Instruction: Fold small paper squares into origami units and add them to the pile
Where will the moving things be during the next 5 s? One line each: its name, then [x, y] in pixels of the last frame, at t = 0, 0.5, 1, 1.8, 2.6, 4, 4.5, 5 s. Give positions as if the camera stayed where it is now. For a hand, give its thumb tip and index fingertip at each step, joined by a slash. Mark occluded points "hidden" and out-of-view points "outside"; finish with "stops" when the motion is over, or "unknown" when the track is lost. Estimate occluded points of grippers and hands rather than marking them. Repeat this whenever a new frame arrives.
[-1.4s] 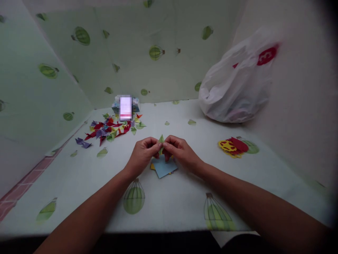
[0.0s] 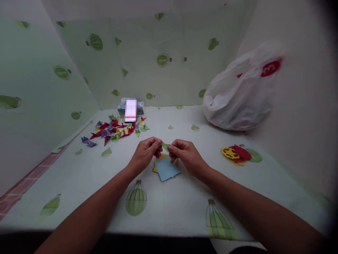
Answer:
folded green origami paper: [165, 147] [166, 146] [165, 147] [164, 149] [167, 153] stops
left hand: [163, 140]/[163, 148] [166, 145]/[165, 149] [164, 144]/[164, 146] [164, 146]/[163, 148] [166, 145]/[164, 150] [166, 146]/[165, 150] [166, 147]/[165, 151] [167, 151]/[166, 153]
right hand: [166, 146]/[172, 152] [166, 147]/[171, 154] [164, 150]/[171, 157] [163, 152]/[170, 159] [167, 145]/[169, 155] [166, 148]/[168, 157] [168, 145]/[169, 155] [168, 149]/[170, 154]

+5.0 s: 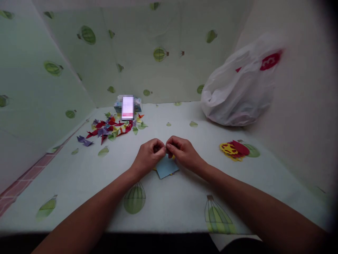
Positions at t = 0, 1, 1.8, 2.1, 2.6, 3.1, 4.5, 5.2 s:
folded green origami paper: [165, 150] [167, 147] [168, 145] [169, 143] [165, 150] [166, 146] [164, 144] [164, 143]
right hand: [166, 146]/[168, 151] [167, 141]/[168, 148] [170, 138]/[174, 146] [172, 136]/[175, 143] [166, 143]/[169, 150] [166, 142]/[170, 147] [166, 144]/[169, 147] [167, 144]/[168, 144]

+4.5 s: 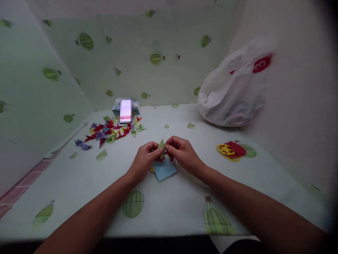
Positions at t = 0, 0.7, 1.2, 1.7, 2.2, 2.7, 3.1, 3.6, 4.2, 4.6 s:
left hand: [166, 148]/[163, 151] [164, 146]/[165, 147] [164, 147]/[165, 144] [166, 147]/[163, 149] [166, 148]/[162, 149] [164, 146]/[161, 150] [163, 147]/[160, 151] [164, 148]/[162, 153] [166, 150]/[165, 150] [165, 150]/[164, 151]

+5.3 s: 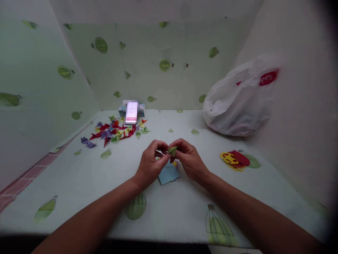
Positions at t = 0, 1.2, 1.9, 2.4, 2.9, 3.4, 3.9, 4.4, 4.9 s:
folded green origami paper: [173, 151] [174, 152] [163, 147] [164, 148] [167, 149] [171, 151] [168, 151] stops
left hand: [171, 153]/[168, 150] [171, 155]/[171, 156] [166, 149]/[160, 153] [167, 149]/[161, 153] [166, 147]/[163, 148] [169, 151]/[168, 150] [169, 151]/[165, 151] [167, 151]/[165, 153] [165, 151]/[165, 153]
right hand: [169, 150]/[172, 149] [169, 151]/[173, 150] [166, 153]/[169, 160] [165, 153]/[169, 161] [172, 147]/[174, 151] [173, 148]/[176, 150] [170, 151]/[171, 154] stops

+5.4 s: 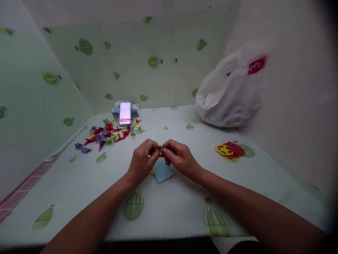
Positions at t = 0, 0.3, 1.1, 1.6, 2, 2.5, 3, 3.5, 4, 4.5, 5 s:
left hand: [159, 150]/[159, 152] [159, 150]/[159, 152] [158, 150]/[159, 152] [156, 149]/[158, 152] [157, 149]/[159, 152] [157, 149]/[159, 151] [158, 150]/[159, 152] [157, 149]/[159, 152] [159, 150]/[159, 151] [156, 147]/[155, 148] [155, 144]/[152, 144]
right hand: [163, 150]/[163, 154] [163, 150]/[164, 154] [165, 149]/[165, 154] [165, 145]/[166, 151] [164, 148]/[164, 151] [164, 149]/[164, 153] [165, 147]/[168, 149] [164, 149]/[163, 152] [167, 145]/[171, 146] [167, 149]/[162, 149] [163, 150]/[164, 155]

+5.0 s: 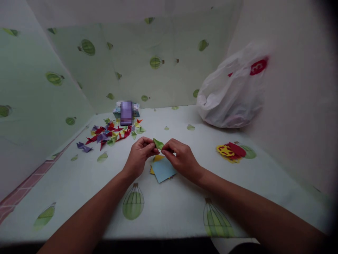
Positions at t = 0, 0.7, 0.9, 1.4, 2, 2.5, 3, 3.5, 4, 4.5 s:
folded green origami paper: [158, 145] [158, 148] [160, 151] [162, 155] [162, 156] [162, 158] [162, 159] [162, 153] [160, 148] [162, 148]
left hand: [156, 144]/[152, 144] [157, 146]/[156, 146] [158, 147]/[157, 147] [163, 149]/[161, 148] [163, 147]/[161, 151] [163, 149]/[161, 152] [162, 152]/[161, 153] [158, 152]/[157, 151] [158, 148]/[154, 143] [165, 152]/[161, 147]

